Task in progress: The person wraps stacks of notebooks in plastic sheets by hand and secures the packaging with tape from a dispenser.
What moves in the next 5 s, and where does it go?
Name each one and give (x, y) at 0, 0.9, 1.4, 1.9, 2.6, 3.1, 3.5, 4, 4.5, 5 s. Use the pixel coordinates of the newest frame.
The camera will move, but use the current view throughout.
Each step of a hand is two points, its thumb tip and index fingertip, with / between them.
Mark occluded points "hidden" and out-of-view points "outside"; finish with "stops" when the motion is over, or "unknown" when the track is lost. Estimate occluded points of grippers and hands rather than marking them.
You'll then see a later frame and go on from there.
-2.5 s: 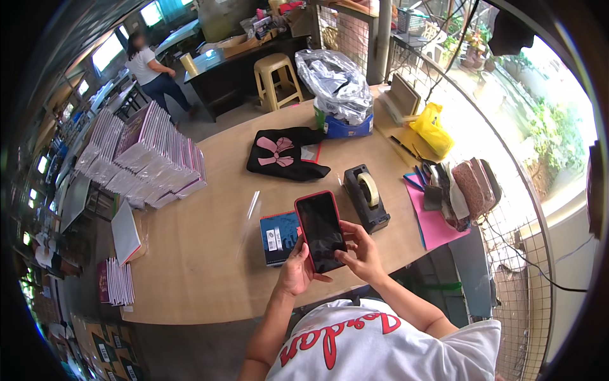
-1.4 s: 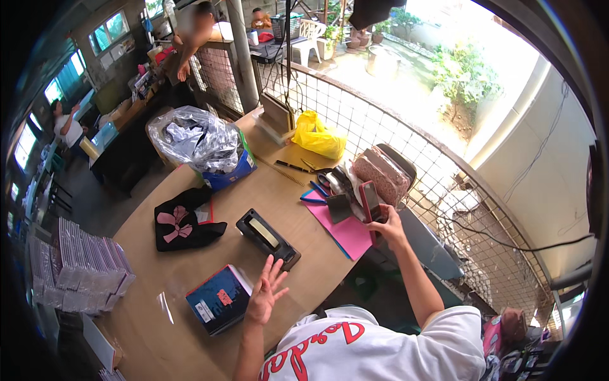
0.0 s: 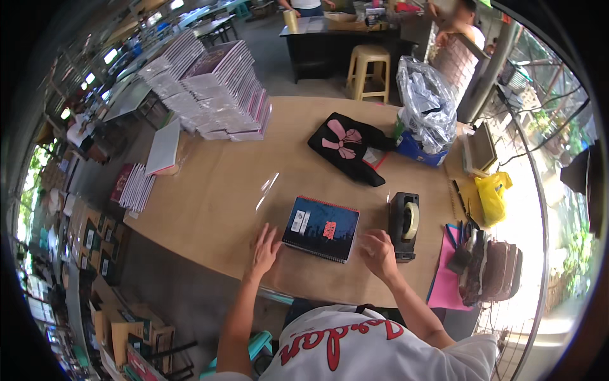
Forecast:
black bag with pink bow: (348, 146) (348, 146) (343, 143) (353, 132) (485, 214) (489, 203) (496, 195) stops
clear plastic sheet: (278, 205) (312, 190) (286, 195) (286, 195) (286, 195) (286, 195) (286, 195) (286, 195) (286, 195) (314, 214)
left hand: (277, 241)/(274, 228) (298, 200)/(294, 184) (342, 169)/(353, 145) (344, 161)/(343, 151) (377, 213)/(368, 167) (366, 195)/(357, 157) (328, 182)/(320, 155) (274, 238)/(272, 229) (278, 226)/(279, 218) (283, 189)/(279, 191)
right hand: (362, 252)/(362, 237) (361, 196)/(376, 193) (363, 173)/(366, 160) (336, 170)/(364, 152) (496, 218)/(496, 219) (501, 215)/(508, 223) (494, 199)/(507, 188) (354, 247)/(359, 239) (368, 231)/(373, 229) (371, 202)/(371, 200)

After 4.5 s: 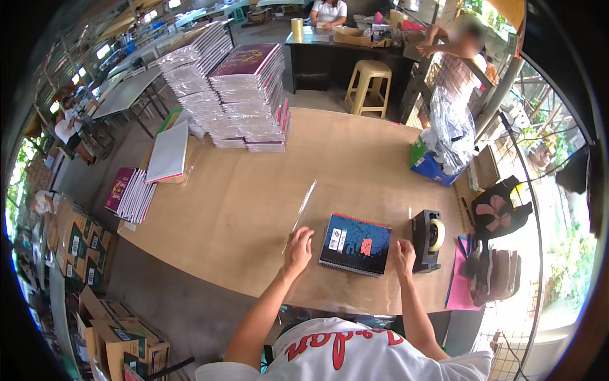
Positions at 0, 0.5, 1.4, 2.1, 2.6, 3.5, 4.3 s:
stack of blue spiral notebooks: (356, 245) (356, 245) (360, 224) (362, 219) (363, 221) (352, 238) (356, 234)
clear plastic sheet: (347, 233) (347, 230) (345, 216) stops
left hand: (311, 240)/(312, 231) (307, 200)/(303, 202) (331, 224)/(326, 234) (343, 214)/(341, 223) (338, 217)/(339, 229) (327, 233)/(321, 242) (326, 224)/(325, 220)
right hand: (395, 243)/(399, 241) (394, 216)/(395, 214) (385, 227)/(385, 241) (392, 224)/(388, 232) (393, 223)/(385, 230) (382, 242)/(381, 247) (395, 230)/(386, 227)

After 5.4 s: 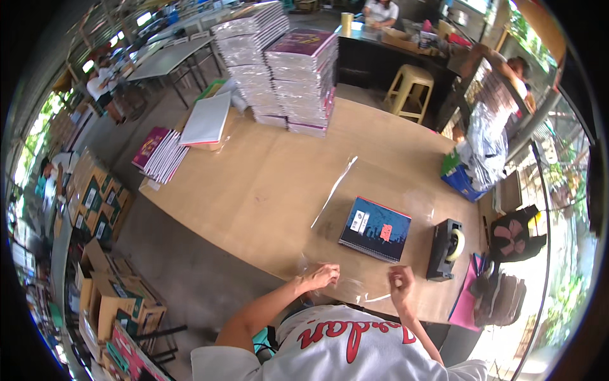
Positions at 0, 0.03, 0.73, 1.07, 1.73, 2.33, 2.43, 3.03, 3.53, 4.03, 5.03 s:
clear plastic sheet: (366, 236) (366, 236) (374, 240) (376, 237) (380, 236) (380, 222) (381, 221) (376, 222) (378, 224) (380, 218) (379, 218)
left hand: (335, 282)/(336, 279) (336, 280)/(337, 279) (343, 271)/(339, 269) (343, 263)/(347, 260) (351, 251)/(349, 250) (355, 237)/(357, 225) (371, 270)/(378, 250) (370, 271)/(380, 250) (369, 272)/(380, 252) (368, 272)/(379, 252) (369, 220)/(365, 220)
right hand: (389, 276)/(392, 270) (382, 280)/(384, 273) (367, 303)/(378, 277) (379, 289)/(383, 277) (364, 283)/(375, 260) (422, 244)/(423, 245) (422, 243)/(422, 247) (384, 205)/(388, 217) (398, 193)/(397, 193) (395, 191)/(397, 185) (378, 231)/(386, 220)

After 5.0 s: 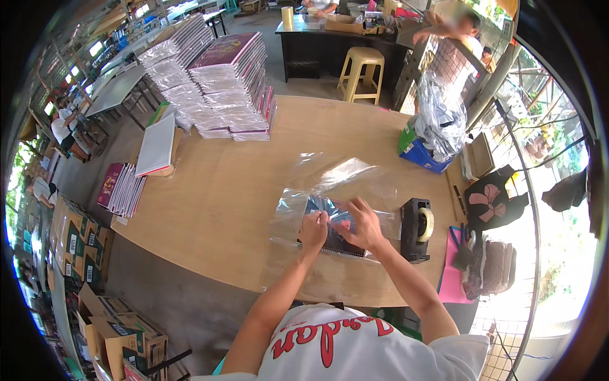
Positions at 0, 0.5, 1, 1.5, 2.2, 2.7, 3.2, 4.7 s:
clear plastic sheet: (335, 211) (341, 222) (338, 225) stops
left hand: (327, 214)/(324, 215) (327, 208)/(333, 219) (322, 208)/(328, 220) (335, 249)/(335, 230) (334, 264)/(338, 245) (334, 251)/(333, 229) (317, 251)/(329, 233) (312, 259)/(337, 242)
right hand: (334, 227)/(340, 214) (350, 224)/(347, 208) (343, 221)/(343, 210) (342, 225)/(337, 214) (338, 235)/(335, 230) (333, 239)/(334, 237) (332, 251)/(335, 232) (330, 237)/(336, 195)

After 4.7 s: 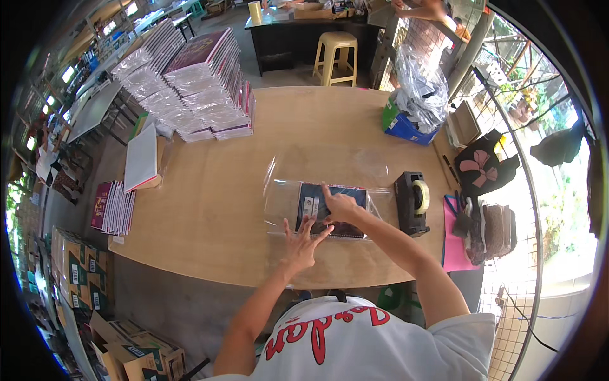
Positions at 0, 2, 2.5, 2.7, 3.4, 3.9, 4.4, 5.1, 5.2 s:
stack of blue spiral notebooks: (332, 211) (328, 214) (321, 219) (316, 221) (326, 217) (331, 217) (330, 225) (331, 229) (331, 229)
clear plastic sheet: (329, 210) (325, 217) (320, 217) (317, 221) (327, 231) (332, 223) (333, 228) (334, 234) (334, 235)
left hand: (312, 248)/(333, 227) (318, 212)/(289, 192) (324, 234)/(281, 217) (310, 226)/(286, 216) (322, 253)/(311, 228) (310, 263)/(317, 222) (302, 272)/(326, 234) (301, 275)/(337, 247) (301, 275)/(338, 246)
right hand: (326, 223)/(325, 180) (354, 197)/(354, 180) (328, 229)/(328, 203) (319, 217)/(319, 203) (344, 217)/(345, 201) (369, 208)/(366, 207) (360, 213)/(355, 214) (333, 221)/(325, 212) (332, 222)/(318, 194)

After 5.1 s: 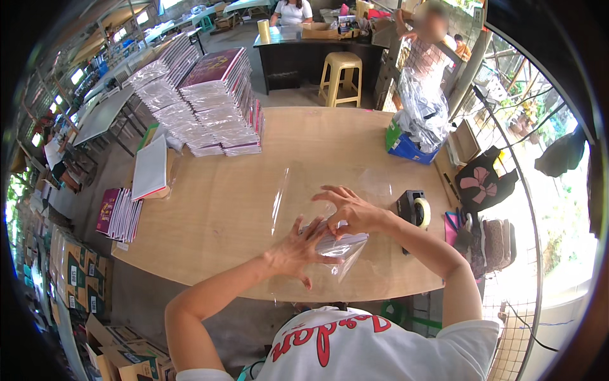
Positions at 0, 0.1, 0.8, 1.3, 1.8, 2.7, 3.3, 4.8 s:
stack of blue spiral notebooks: (338, 243) (337, 243) (339, 237) (340, 232) (336, 235) (330, 229) (333, 224) (335, 232)
clear plastic sheet: (341, 248) (340, 248) (341, 244) (340, 240) (338, 242) (333, 234) stops
left hand: (308, 286)/(343, 260) (308, 287)/(344, 259) (323, 275)/(334, 243) (323, 273)/(335, 240) (319, 272)/(335, 241) (326, 194)/(320, 167) (316, 218)/(307, 185) (320, 228)/(322, 224)
right hand: (339, 236)/(332, 226) (338, 236)/(326, 210) (331, 215)/(343, 179) (424, 237)/(424, 242) (385, 242)/(385, 228) (354, 240)/(354, 207) (348, 240)/(343, 221) (345, 228)/(338, 206)

